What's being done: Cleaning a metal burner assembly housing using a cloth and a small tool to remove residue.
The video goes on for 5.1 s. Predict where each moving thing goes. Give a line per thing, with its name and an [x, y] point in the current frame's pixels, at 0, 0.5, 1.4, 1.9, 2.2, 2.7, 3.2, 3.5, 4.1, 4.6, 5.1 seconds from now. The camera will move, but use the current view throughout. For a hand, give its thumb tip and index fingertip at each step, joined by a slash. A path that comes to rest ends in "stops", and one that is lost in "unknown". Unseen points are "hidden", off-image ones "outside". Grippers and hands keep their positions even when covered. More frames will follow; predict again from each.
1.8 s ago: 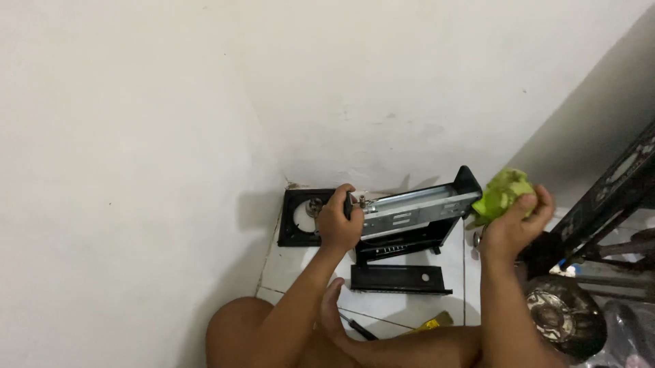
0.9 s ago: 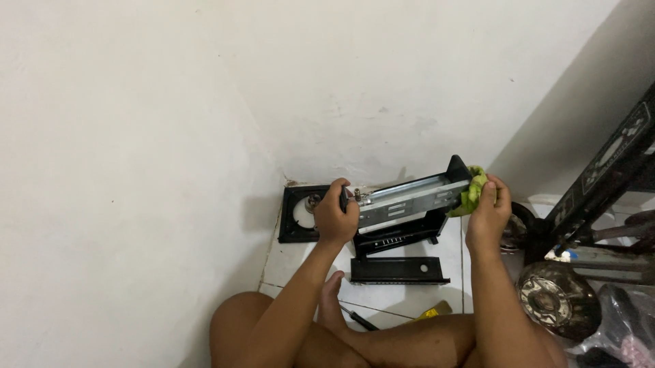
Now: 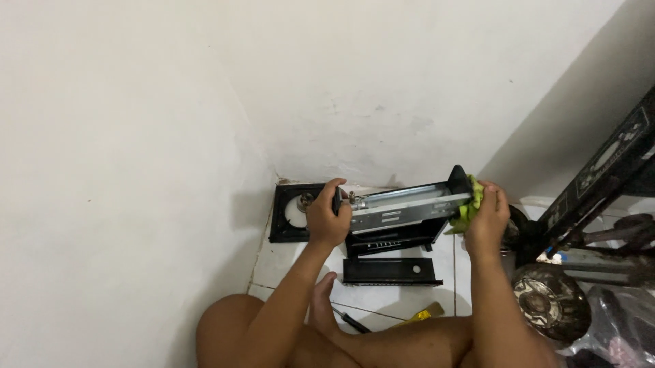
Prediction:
green cloth: [469, 205] [477, 181] [482, 217] [457, 228] [457, 223] [460, 217] [474, 184] [534, 207] [467, 182] [451, 196] [387, 195]
right hand: [492, 185]/[481, 183] [482, 195]/[495, 186] [508, 198]/[523, 192] [456, 197]/[460, 188] [459, 194]/[462, 187] [470, 188]/[469, 180] [466, 175]/[470, 177] [468, 174]/[473, 179] [480, 165]/[482, 171] [405, 186]/[409, 180] [375, 220]/[369, 199]

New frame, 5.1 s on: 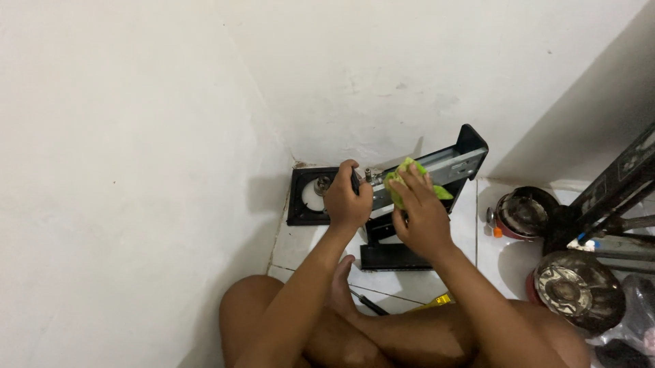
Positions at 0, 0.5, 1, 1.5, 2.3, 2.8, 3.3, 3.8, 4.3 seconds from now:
black and silver stove housing: [428, 180] [406, 190] [418, 186] [418, 186] [418, 187] [439, 178] [421, 187] [436, 173] [425, 184]
green cloth: [409, 175] [413, 188] [460, 169] [463, 169] [464, 170] [403, 203] [438, 177] [392, 208] [524, 197]
left hand: [360, 182]/[357, 165] [362, 184]/[357, 167] [364, 184]/[359, 166] [365, 183]/[360, 166] [365, 183]/[359, 166] [365, 183]/[361, 167] [367, 185]/[363, 165] [374, 181]/[368, 162] [368, 181]/[366, 163]
right hand: [396, 201]/[390, 180] [416, 183]/[414, 165] [466, 166]/[472, 143] [468, 165]/[475, 145] [470, 165]/[477, 147] [409, 194]/[400, 173] [446, 183]/[440, 165] [403, 199]/[393, 185] [546, 176]/[539, 159]

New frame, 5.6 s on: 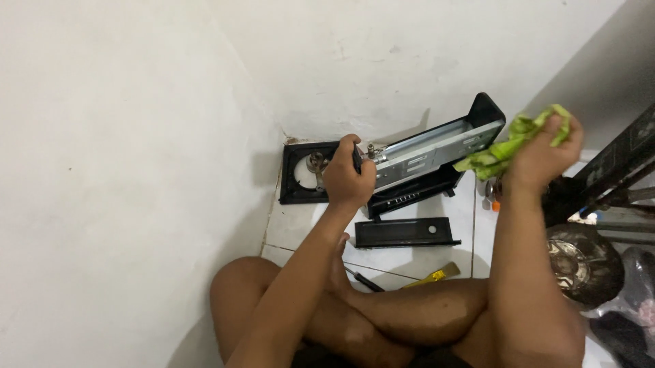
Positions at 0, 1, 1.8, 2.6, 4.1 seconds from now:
black and silver stove housing: [426, 158] [428, 158] [424, 155] [421, 155] [454, 142]
green cloth: [511, 144] [510, 147] [455, 172] [485, 131] [406, 152]
right hand: [559, 117]/[561, 111] [559, 126]/[565, 111] [478, 150]/[467, 152] [502, 121]/[506, 106] [404, 154]/[403, 138]

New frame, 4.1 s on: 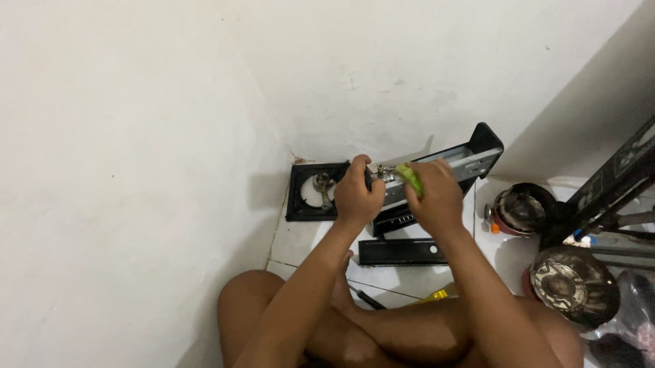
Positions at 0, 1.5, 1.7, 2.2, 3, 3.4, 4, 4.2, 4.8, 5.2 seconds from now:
black and silver stove housing: [454, 170] [451, 171] [458, 170] [415, 186] [427, 186] [462, 168] [429, 174] [428, 173] [429, 172] [434, 172]
green cloth: [410, 178] [393, 175] [403, 177] [424, 168] [445, 159] [404, 170] [493, 177] [481, 186] [447, 181] [462, 186]
right hand: [408, 180]/[408, 164] [399, 175]/[398, 177] [409, 179]/[408, 173] [435, 157]/[430, 153] [450, 150]/[449, 153] [407, 164]/[409, 167] [535, 158]/[545, 153] [499, 165]/[502, 162] [449, 168]/[455, 163] [487, 156]/[487, 152]

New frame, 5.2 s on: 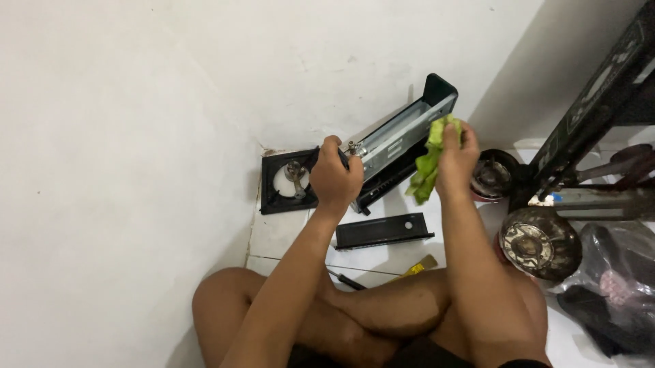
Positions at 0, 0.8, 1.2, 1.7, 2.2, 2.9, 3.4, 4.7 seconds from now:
green cloth: [431, 157] [442, 132] [455, 167] [451, 159] [409, 162] [396, 157] [412, 180] [400, 184]
right hand: [452, 124]/[453, 120] [446, 125]/[443, 119] [475, 126]/[470, 120] [468, 125]/[466, 121] [414, 138]/[423, 134] [395, 149]/[395, 143] [423, 140]/[418, 136] [407, 145]/[405, 140]

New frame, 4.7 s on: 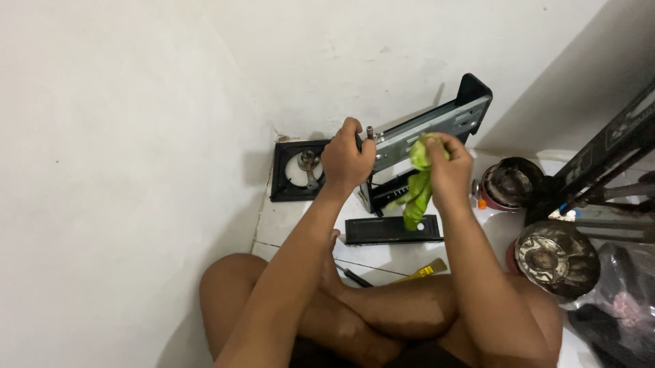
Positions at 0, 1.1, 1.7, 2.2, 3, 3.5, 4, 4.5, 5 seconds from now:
black and silver stove housing: [420, 139] [422, 146] [425, 153] [431, 144] [421, 145] [410, 147] [415, 166] stops
green cloth: [419, 181] [448, 137] [497, 122] [426, 152] [524, 127] [453, 164] [469, 173] [465, 178] [462, 181]
left hand: [364, 143]/[360, 132] [367, 147]/[363, 134] [371, 151]/[366, 135] [366, 150]/[363, 136] [365, 147]/[359, 130] [350, 151]/[346, 127] [358, 161]/[332, 137] [339, 163]/[339, 142] [354, 192]/[345, 145]
right hand: [430, 141]/[429, 136] [446, 127]/[455, 120] [459, 115]/[459, 106] [381, 152]/[376, 145] [567, 115]/[574, 97] [479, 125]/[476, 124] [507, 127]/[492, 126] [509, 118]/[483, 111] [501, 120]/[486, 117]

